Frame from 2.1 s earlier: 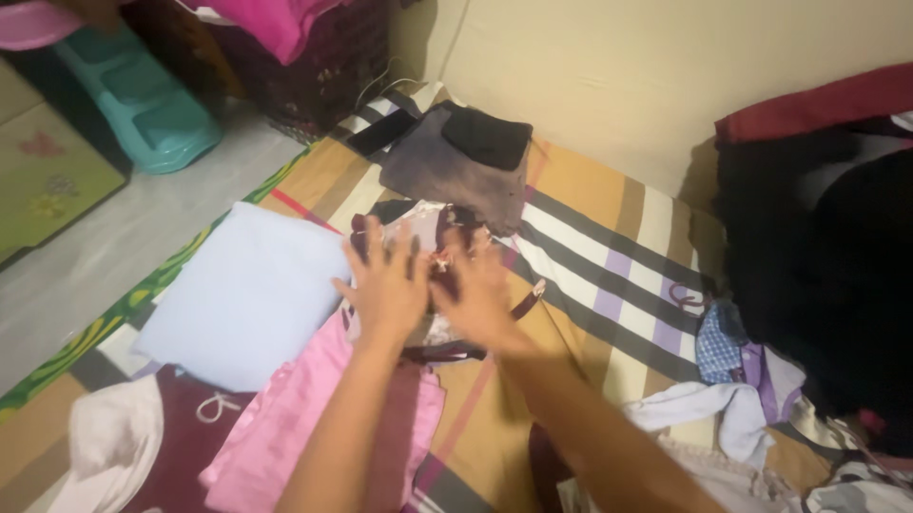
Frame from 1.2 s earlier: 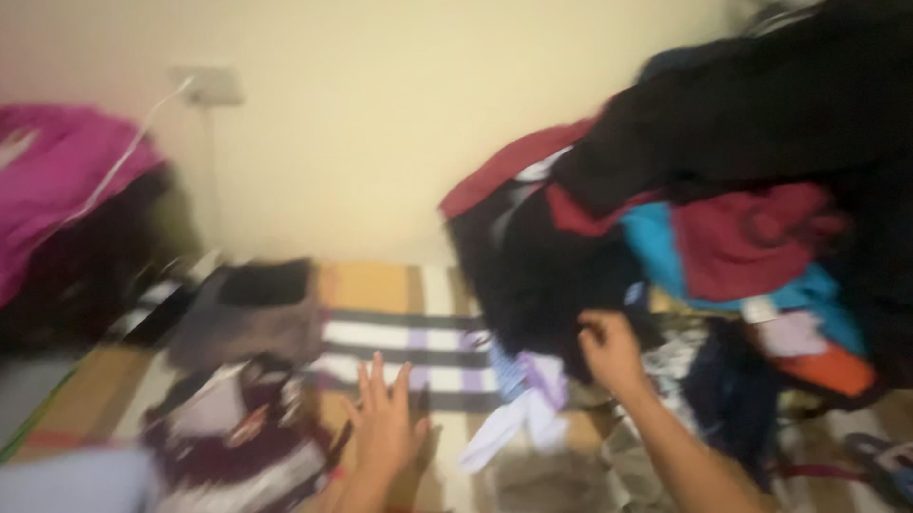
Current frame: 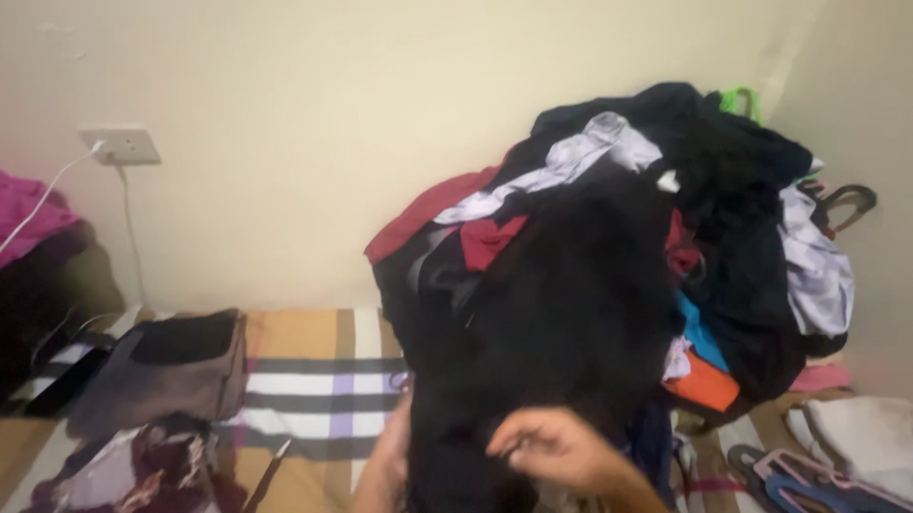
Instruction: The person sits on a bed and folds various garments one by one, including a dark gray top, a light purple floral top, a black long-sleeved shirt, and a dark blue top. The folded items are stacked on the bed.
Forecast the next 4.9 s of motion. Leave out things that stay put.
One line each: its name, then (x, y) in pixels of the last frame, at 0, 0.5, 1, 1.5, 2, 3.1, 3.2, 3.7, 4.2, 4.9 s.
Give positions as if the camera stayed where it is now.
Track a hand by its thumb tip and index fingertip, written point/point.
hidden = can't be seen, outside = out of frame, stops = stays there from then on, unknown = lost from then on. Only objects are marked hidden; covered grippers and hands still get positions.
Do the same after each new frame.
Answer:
black long-sleeved shirt: (549, 342) (505, 361) (401, 434) (432, 465) (421, 486) (408, 497) (434, 501) (388, 499) (402, 504) (431, 492)
black plastic hanger: (582, 207) (538, 339) (336, 418) (343, 480) (366, 474) (479, 441) (533, 378) outside outside outside
left hand: (417, 383)/(432, 385) (440, 473)/(450, 430) (271, 414)/(169, 378) (260, 466)/(235, 451) (301, 460)/(282, 459) (331, 464)/(330, 456) (382, 460)/(379, 447) (458, 429)/(454, 420) (471, 441)/(467, 430) (411, 451)/(409, 428)
right hand: (517, 462)/(503, 452) (475, 390)/(481, 362) (434, 419)/(412, 393) (475, 436)/(463, 423) (413, 419)/(414, 411) (535, 389)/(528, 387) (569, 377)/(556, 371) outside outside (417, 451)/(414, 435)

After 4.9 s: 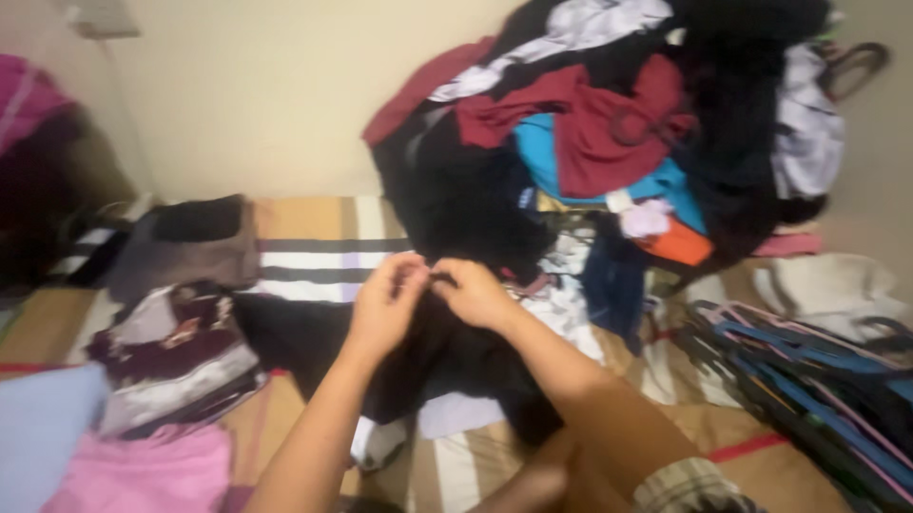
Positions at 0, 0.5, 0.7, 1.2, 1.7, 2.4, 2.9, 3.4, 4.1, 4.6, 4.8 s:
black long-sleeved shirt: (435, 349) (446, 298) (461, 276) (468, 281) (467, 281) (475, 230) (381, 176) (453, 204) (454, 224) (452, 225) (451, 231)
left hand: (423, 285)/(420, 268) (350, 352)/(337, 309) (344, 320)/(344, 296) (317, 318)/(311, 302) (401, 321)/(404, 304) (239, 355)/(223, 336) outside (71, 335)/(55, 324) (51, 337)/(29, 332) outside outside
right hand: (428, 283)/(425, 273) (404, 182)/(387, 163) (443, 120)/(429, 107) (572, 67)/(561, 58) (462, 82)/(467, 69) outside (517, 53)/(530, 49) (570, 25)/(584, 27) (601, 50)/(613, 54) (600, 52)/(612, 57) (593, 60)/(606, 64)

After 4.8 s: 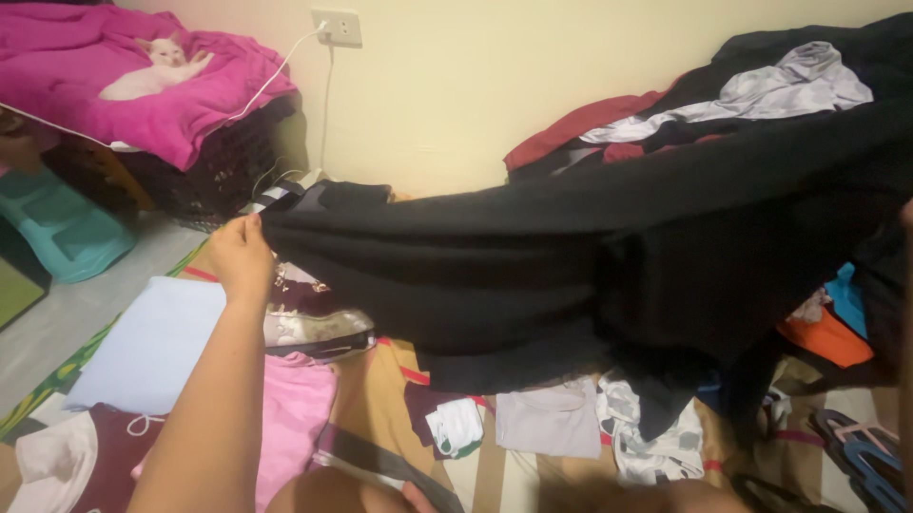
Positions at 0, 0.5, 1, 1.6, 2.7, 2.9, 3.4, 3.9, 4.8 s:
black long-sleeved shirt: (613, 264) (614, 261) (614, 312) (543, 319) (460, 226) (448, 90) (446, 329) (438, 332) (454, 363)
left hand: (255, 216)/(255, 225) (250, 208)/(255, 212) (295, 257)/(299, 237) (290, 284)/(293, 265) (161, 98)/(150, 102) (147, 88)/(142, 93) (251, 390)/(258, 394) (259, 335)/(259, 319) (363, 375)/(362, 370)
right hand: (811, 135)/(824, 141) (785, 144)/(800, 148) (763, 169)/(778, 171) (777, 215)/(795, 217) (781, 85)/(789, 95) (775, 92)/(784, 97) (663, 371)/(664, 375) (654, 345)/(649, 350) (557, 381)/(560, 368)

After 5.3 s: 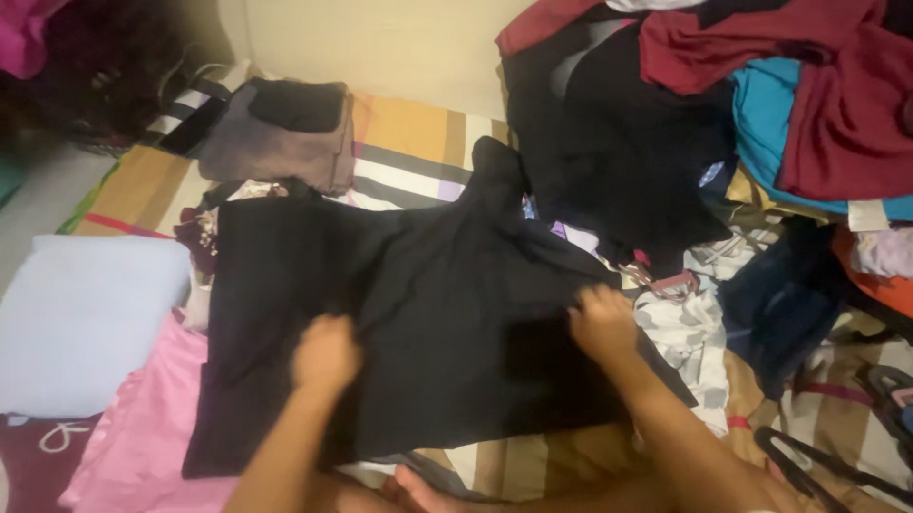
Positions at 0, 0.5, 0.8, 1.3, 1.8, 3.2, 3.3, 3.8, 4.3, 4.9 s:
black long-sleeved shirt: (428, 328) (419, 339) (429, 336) (415, 341) (414, 345) (427, 324) (435, 339) (455, 367) (451, 360) (439, 382)
left hand: (344, 345)/(344, 335) (508, 290)/(470, 277) (507, 308)/(492, 312) (513, 372)/(494, 354) (536, 415)/(497, 355) (216, 261)/(192, 254) (195, 301)/(168, 289) (244, 377)/(210, 365) (364, 340)/(353, 322) (505, 376)/(505, 342)
right hand: (571, 316)/(579, 299) (563, 278)/(561, 275) (631, 297)/(623, 298) (605, 357)/(613, 336) (567, 379)/(591, 337) (650, 213)/(648, 214) (670, 226)/(662, 228) (638, 328)/(646, 325) (630, 341)/(634, 316) (622, 364)/(607, 345)

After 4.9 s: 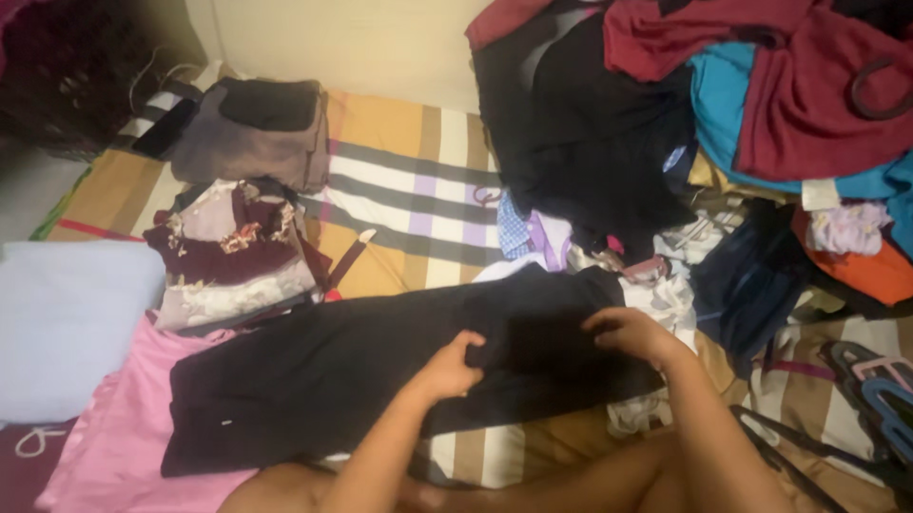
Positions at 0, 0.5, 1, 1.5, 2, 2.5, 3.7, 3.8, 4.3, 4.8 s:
black long-sleeved shirt: (421, 368) (408, 359) (413, 366) (403, 366) (398, 373) (407, 364) (436, 353) (437, 355) (439, 355) (504, 346)
left hand: (484, 359)/(484, 327) (476, 326)/(447, 298) (460, 336)/(473, 336) (455, 321)/(431, 297) (445, 320)/(426, 299) (494, 339)/(476, 308) (219, 411)/(175, 423) (225, 410)/(178, 419) (224, 391)/(220, 396) (487, 384)/(464, 319)
right hand: (600, 344)/(586, 326) (552, 303)/(558, 293) (606, 306)/(593, 300) (587, 275)/(571, 265) (561, 273)/(559, 262) (639, 325)/(633, 315) (517, 331)/(532, 295) stops

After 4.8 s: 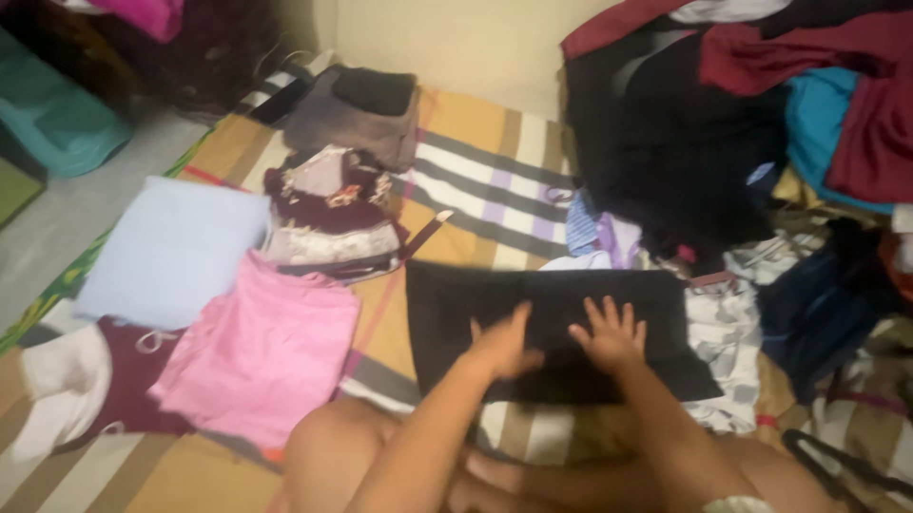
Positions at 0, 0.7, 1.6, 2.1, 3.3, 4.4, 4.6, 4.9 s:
black long-sleeved shirt: (556, 335) (556, 339) (542, 338) (626, 326) (636, 335) (467, 287) (418, 269) (344, 284)
left hand: (542, 361)/(528, 300) (467, 343)/(441, 309) (421, 340)/(413, 333) (626, 314)/(617, 282) (608, 335)/(583, 328) (417, 299)/(429, 279) (371, 298)/(380, 274) (293, 333)/(306, 299)
right hand: (570, 330)/(589, 300) (500, 318)/(517, 270) (498, 336)/(510, 301) (568, 390)/(570, 357) (616, 344)/(638, 336) (517, 311)/(511, 267) (475, 296)/(465, 257) (443, 266)/(418, 256)

